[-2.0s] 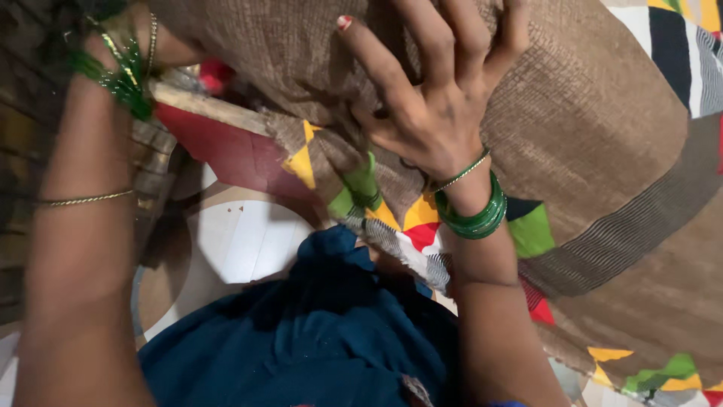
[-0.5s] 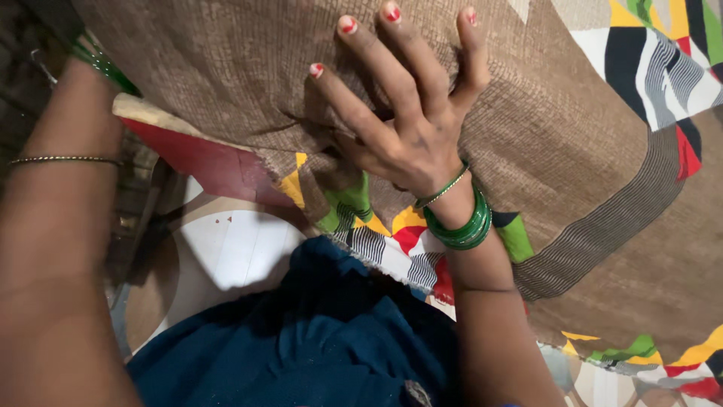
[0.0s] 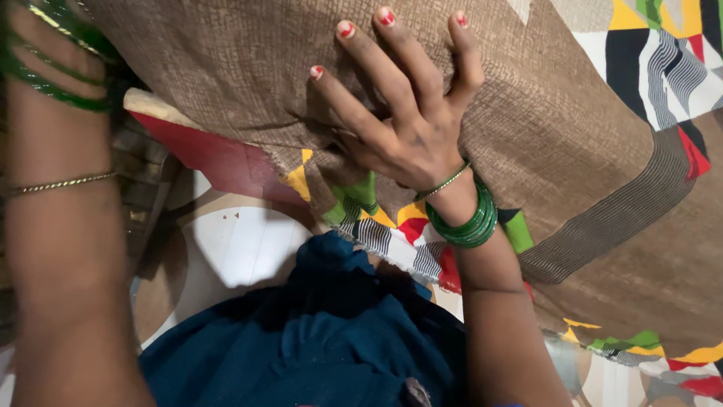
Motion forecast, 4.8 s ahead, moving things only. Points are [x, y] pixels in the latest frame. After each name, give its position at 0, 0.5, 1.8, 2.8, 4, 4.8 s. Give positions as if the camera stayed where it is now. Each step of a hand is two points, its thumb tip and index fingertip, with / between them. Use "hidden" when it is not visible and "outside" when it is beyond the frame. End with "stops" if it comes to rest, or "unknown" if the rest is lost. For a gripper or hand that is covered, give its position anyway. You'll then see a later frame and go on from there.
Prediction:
brown bedsheet with colorful geometric pattern: [531, 136] [537, 143] [524, 139] [506, 135] [523, 139] [483, 93]
right hand: [345, 116]/[322, 74] [354, 108]/[330, 76] [344, 219]/[341, 149] [305, 151]/[291, 129] [376, 107]/[404, 19] [481, 144]/[473, 127]

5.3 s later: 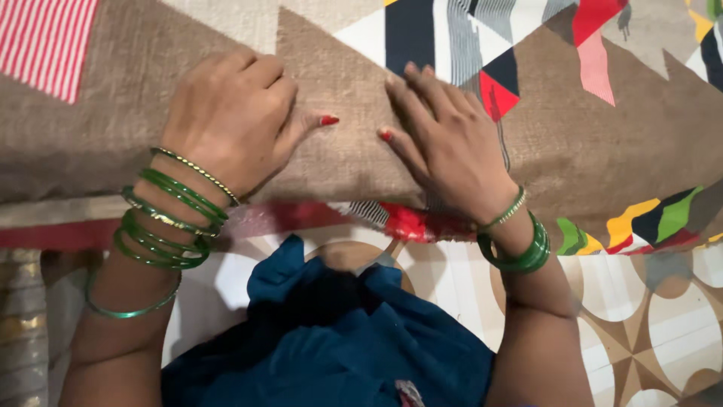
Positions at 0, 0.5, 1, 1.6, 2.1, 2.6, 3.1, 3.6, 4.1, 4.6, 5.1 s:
brown bedsheet with colorful geometric pattern: [373, 113] [429, 115] [468, 87] [432, 73] [384, 88] [426, 90] [491, 70] [469, 85] [443, 91] [447, 89] [432, 84]
left hand: [316, 118]/[283, 95] [325, 127]/[326, 60] [437, 120]/[441, 55] [442, 124]/[458, 67] [475, 148]/[475, 109] [456, 132]/[445, 121] [437, 149]/[424, 136] [398, 128]/[390, 130] [396, 126]/[390, 125] [389, 141]/[385, 100] [375, 135]/[402, 69]
right hand: [383, 129]/[393, 84] [486, 79]/[501, 75] [483, 83]/[492, 96] [471, 68]/[486, 71] [504, 56]/[518, 81] [507, 144]/[508, 107] [488, 138]/[497, 121] [477, 144]/[483, 132] [494, 118]/[498, 104] [471, 130]/[496, 114] [424, 132]/[450, 76]

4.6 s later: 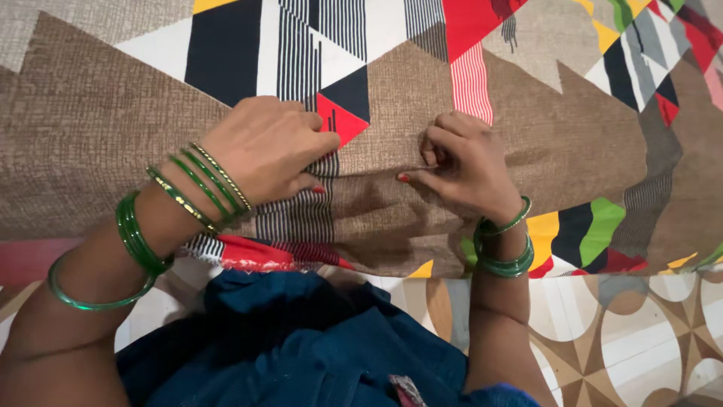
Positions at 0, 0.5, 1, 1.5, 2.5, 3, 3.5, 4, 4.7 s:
brown bedsheet with colorful geometric pattern: [378, 136] [362, 131] [378, 126] [381, 122] [384, 134] [385, 128] [394, 125] [407, 117] [375, 114]
left hand: [316, 190]/[309, 149] [307, 182]/[326, 118] [354, 183]/[310, 113] [364, 175]/[299, 128] [346, 159]/[295, 125] [333, 140]/[302, 122] [321, 142]/[308, 129] [315, 129]/[301, 119] [313, 120]/[296, 123]
right hand: [412, 175]/[436, 159] [362, 177]/[374, 125] [379, 169]/[416, 124] [359, 242]/[359, 221] [333, 265]/[323, 245] [332, 239]/[318, 214] [329, 233]/[330, 199] [357, 217]/[369, 175] [368, 159]/[388, 113]

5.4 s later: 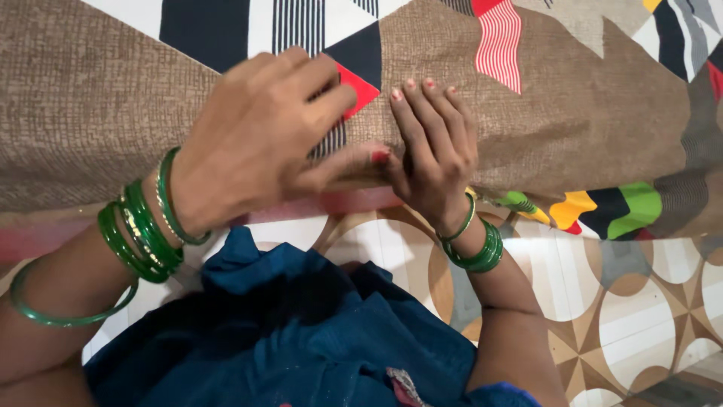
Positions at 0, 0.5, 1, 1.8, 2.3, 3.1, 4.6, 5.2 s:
brown bedsheet with colorful geometric pattern: [390, 102] [390, 105] [409, 109] [391, 99] [365, 72] [365, 75] [472, 100] [457, 131]
left hand: [368, 153]/[330, 101] [338, 148]/[360, 83] [408, 167]/[430, 74] [344, 213]/[386, 99] [331, 147]/[357, 77] [303, 203]/[315, 175] [400, 197]/[450, 105] [414, 162]/[451, 117]
right hand: [385, 147]/[399, 97] [466, 108]/[475, 90] [429, 113]/[431, 97] [398, 75]/[396, 38] [373, 78]/[385, 57] [433, 92]/[438, 105] [460, 160]/[471, 140] [458, 148]/[471, 141]

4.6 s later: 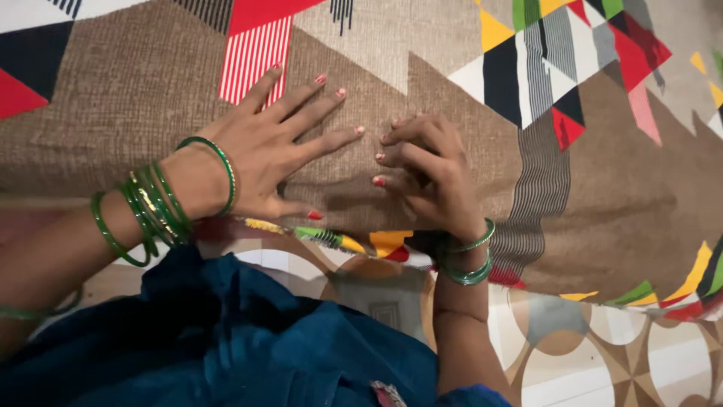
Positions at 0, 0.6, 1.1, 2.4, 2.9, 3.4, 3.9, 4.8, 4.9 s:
brown bedsheet with colorful geometric pattern: [384, 124] [374, 154] [373, 147] [386, 142] [387, 147] [388, 145] [384, 150] [381, 152] [380, 157]
left hand: [318, 218]/[362, 128] [334, 183]/[366, 140] [328, 186]/[361, 143] [351, 177]/[324, 130] [319, 150]/[319, 129] [320, 156]/[329, 130] [281, 204]/[305, 162] [282, 232]/[304, 173] [283, 222]/[302, 169]
right hand: [378, 182]/[385, 162] [377, 170]/[389, 164] [303, 263]/[319, 228] [290, 261]/[298, 221] [281, 286]/[298, 212] [274, 280]/[304, 220] [278, 266]/[312, 204] [298, 253]/[312, 224] [309, 249]/[308, 222]

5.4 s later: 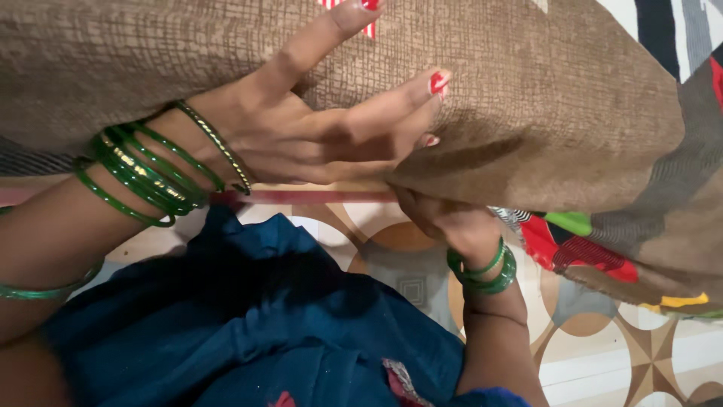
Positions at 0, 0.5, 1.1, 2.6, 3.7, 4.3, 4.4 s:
brown bedsheet with colorful geometric pattern: [480, 102] [477, 94] [470, 94] [469, 38] [503, 27] [478, 47] [473, 40]
left hand: [358, 168]/[386, 115] [362, 173]/[410, 119] [379, 153]/[396, 113] [385, 120]/outside [411, 132]/[447, 4] [396, 152]/[448, 1] [383, 150]/[443, 1]
right hand: [409, 172]/[408, 143] [346, 221]/[360, 167] [367, 193]/[388, 170] [500, 41]/[511, 2] [446, 82]/[461, 25] [441, 86]/[454, 30] [437, 88]/[449, 31]

